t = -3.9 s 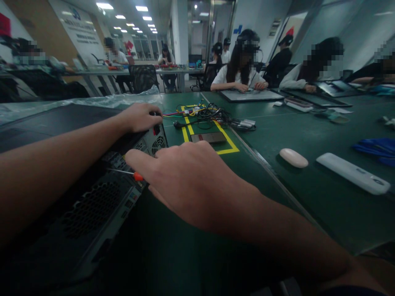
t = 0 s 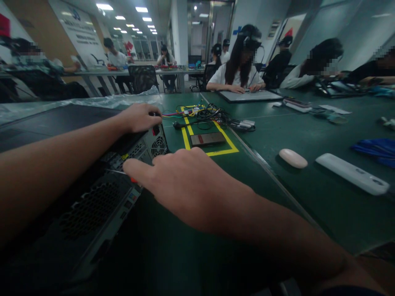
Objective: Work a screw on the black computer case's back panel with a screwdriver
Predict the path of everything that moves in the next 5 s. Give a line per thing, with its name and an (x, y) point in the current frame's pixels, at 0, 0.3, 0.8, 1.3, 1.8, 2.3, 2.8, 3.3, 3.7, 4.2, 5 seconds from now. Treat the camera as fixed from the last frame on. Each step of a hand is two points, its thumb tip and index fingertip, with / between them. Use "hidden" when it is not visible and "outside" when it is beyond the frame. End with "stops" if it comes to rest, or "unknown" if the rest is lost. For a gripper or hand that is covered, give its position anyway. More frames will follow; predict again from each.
orange and black screwdriver: (134, 179) (136, 178) (135, 181) (139, 177) (140, 173) (140, 173) (139, 177) stops
right hand: (149, 174)/(139, 177) (149, 171)/(149, 177) (145, 171)/(145, 178) (147, 170)/(154, 180) (145, 170)/(161, 181) (153, 166)/(149, 165) (145, 173)/(147, 176) (154, 166)/(154, 175) (149, 174)/(156, 183) (154, 171)/(153, 176) (155, 170)/(148, 173)

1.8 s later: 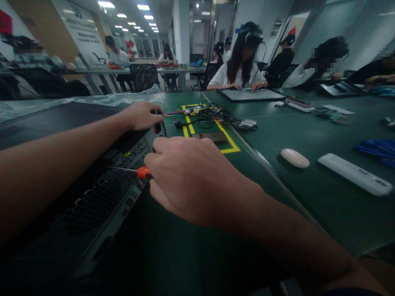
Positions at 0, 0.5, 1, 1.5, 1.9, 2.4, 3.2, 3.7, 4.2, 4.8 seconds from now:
orange and black screwdriver: (142, 173) (142, 173) (141, 177) (143, 175) (143, 178) (145, 178) (144, 178) (125, 170) (124, 170) (144, 174)
right hand: (147, 170)/(162, 181) (155, 166)/(150, 165) (147, 173)/(149, 176) (155, 166)/(155, 175) (151, 174)/(158, 183) (155, 171)/(154, 176) (157, 171)/(149, 173) (151, 191)/(147, 190) (153, 185)/(138, 182) (155, 169)/(159, 180)

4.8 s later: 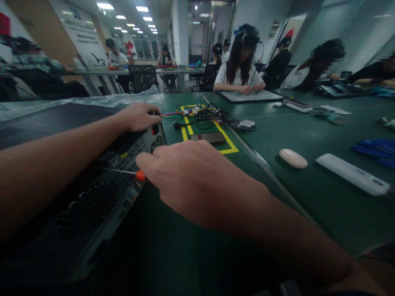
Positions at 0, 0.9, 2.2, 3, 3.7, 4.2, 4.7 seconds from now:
orange and black screwdriver: (140, 175) (142, 179) (123, 171) (142, 175) (125, 175) (139, 179) (141, 176)
right hand: (150, 170)/(155, 182) (154, 172)/(155, 179) (151, 189)/(142, 190) (153, 197)/(145, 203) (150, 191)/(143, 196) (152, 175)/(147, 180) (150, 175)/(160, 184)

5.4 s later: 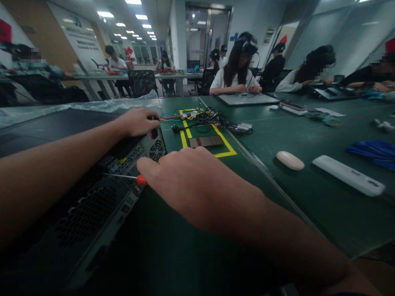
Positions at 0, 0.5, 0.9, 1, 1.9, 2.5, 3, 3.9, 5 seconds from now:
right hand: (153, 177)/(153, 183) (153, 177)/(155, 185) (155, 179)/(160, 193) (155, 177)/(155, 188) (150, 180)/(157, 188) (151, 190)/(156, 196) (145, 192)/(141, 184) (149, 181)/(156, 189) (154, 174)/(156, 182)

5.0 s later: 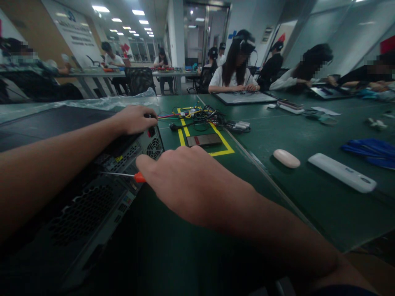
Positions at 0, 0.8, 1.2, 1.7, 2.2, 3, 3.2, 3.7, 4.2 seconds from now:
orange and black screwdriver: (139, 177) (139, 178) (136, 180) (138, 177) (136, 179) hidden hidden hidden (107, 173)
right hand: (151, 172)/(153, 179) (146, 174)/(158, 189) (144, 178)/(143, 179) (141, 190)/(144, 196) (141, 187)/(142, 192) (139, 185)/(124, 180) (131, 197)/(125, 179) (135, 195)/(125, 181) (134, 196)/(127, 182)

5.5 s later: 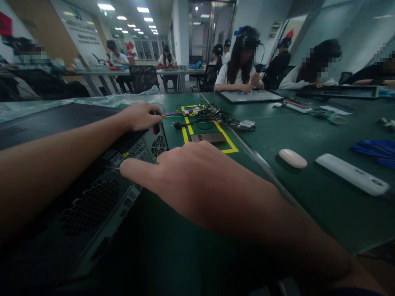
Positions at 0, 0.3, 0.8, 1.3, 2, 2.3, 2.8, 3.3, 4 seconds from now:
orange and black screwdriver: (117, 169) (117, 168) (120, 169) (123, 171) (143, 173) (144, 173) stops
right hand: (146, 187)/(139, 180) (147, 186)/(138, 180) (148, 183)/(136, 178) (150, 180)/(143, 179) (159, 163)/(160, 174) (161, 163)/(160, 174) (162, 172)/(166, 175) (162, 170)/(171, 176) (162, 175)/(171, 177)

